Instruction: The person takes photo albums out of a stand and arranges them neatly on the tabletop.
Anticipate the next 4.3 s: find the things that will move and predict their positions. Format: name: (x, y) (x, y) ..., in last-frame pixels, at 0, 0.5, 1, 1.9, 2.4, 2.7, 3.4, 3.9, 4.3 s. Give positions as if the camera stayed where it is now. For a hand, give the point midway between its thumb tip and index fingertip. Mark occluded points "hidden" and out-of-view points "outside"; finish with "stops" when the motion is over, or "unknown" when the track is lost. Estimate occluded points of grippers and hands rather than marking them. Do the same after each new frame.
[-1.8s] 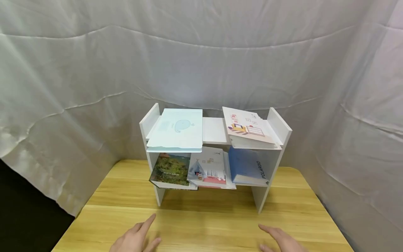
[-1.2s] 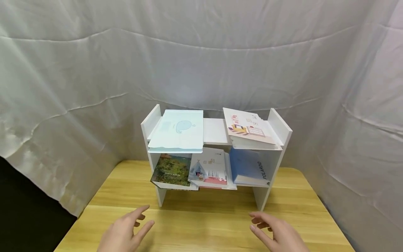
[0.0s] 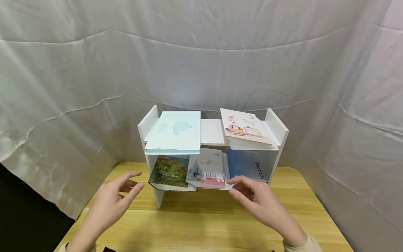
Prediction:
light blue whale photo album: (176, 132) (176, 132) (176, 132) (175, 132) (175, 134) (175, 134) (176, 134) (179, 132) (184, 129)
left hand: (146, 179) (147, 164) (148, 156) (151, 146) (150, 148) (150, 147) (154, 150) (157, 151) (161, 149)
right hand: (229, 188) (219, 174) (208, 159) (197, 148) (197, 150) (196, 148) (199, 146) (202, 145) (209, 143)

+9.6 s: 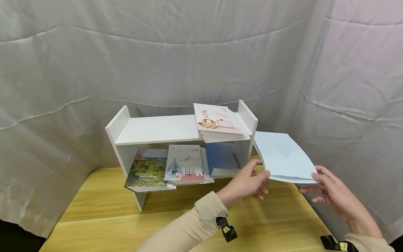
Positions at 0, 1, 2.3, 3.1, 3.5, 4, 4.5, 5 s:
light blue whale photo album: (285, 156) (274, 181) (271, 192) (268, 189) stops
left hand: (269, 167) (263, 191) (260, 208) (257, 209) (256, 210) (256, 210) (254, 210) (252, 209)
right hand: (310, 172) (300, 188) (292, 205) (290, 210) (288, 212) (290, 210) (292, 205) (286, 199)

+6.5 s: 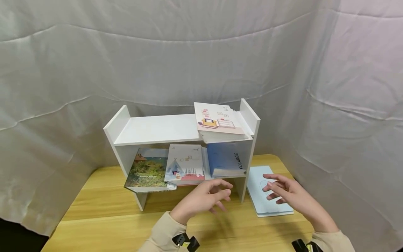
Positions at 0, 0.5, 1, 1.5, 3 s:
left hand: (233, 189) (223, 180) (213, 172) (207, 162) (211, 147)
right hand: (267, 180) (262, 176) (259, 172) (253, 163) (249, 147)

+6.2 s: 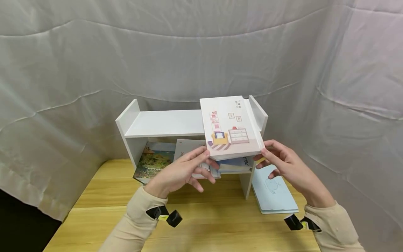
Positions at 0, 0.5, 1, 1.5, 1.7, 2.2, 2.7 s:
white photo album with room illustration: (230, 127) (233, 130) (240, 132) (250, 140) (253, 144) (262, 155) (271, 169)
left hand: (214, 151) (217, 154) (222, 162) (232, 171) (235, 175) (243, 188) (252, 203)
right hand: (259, 151) (262, 154) (267, 160) (277, 169) (280, 172) (289, 183) (298, 196)

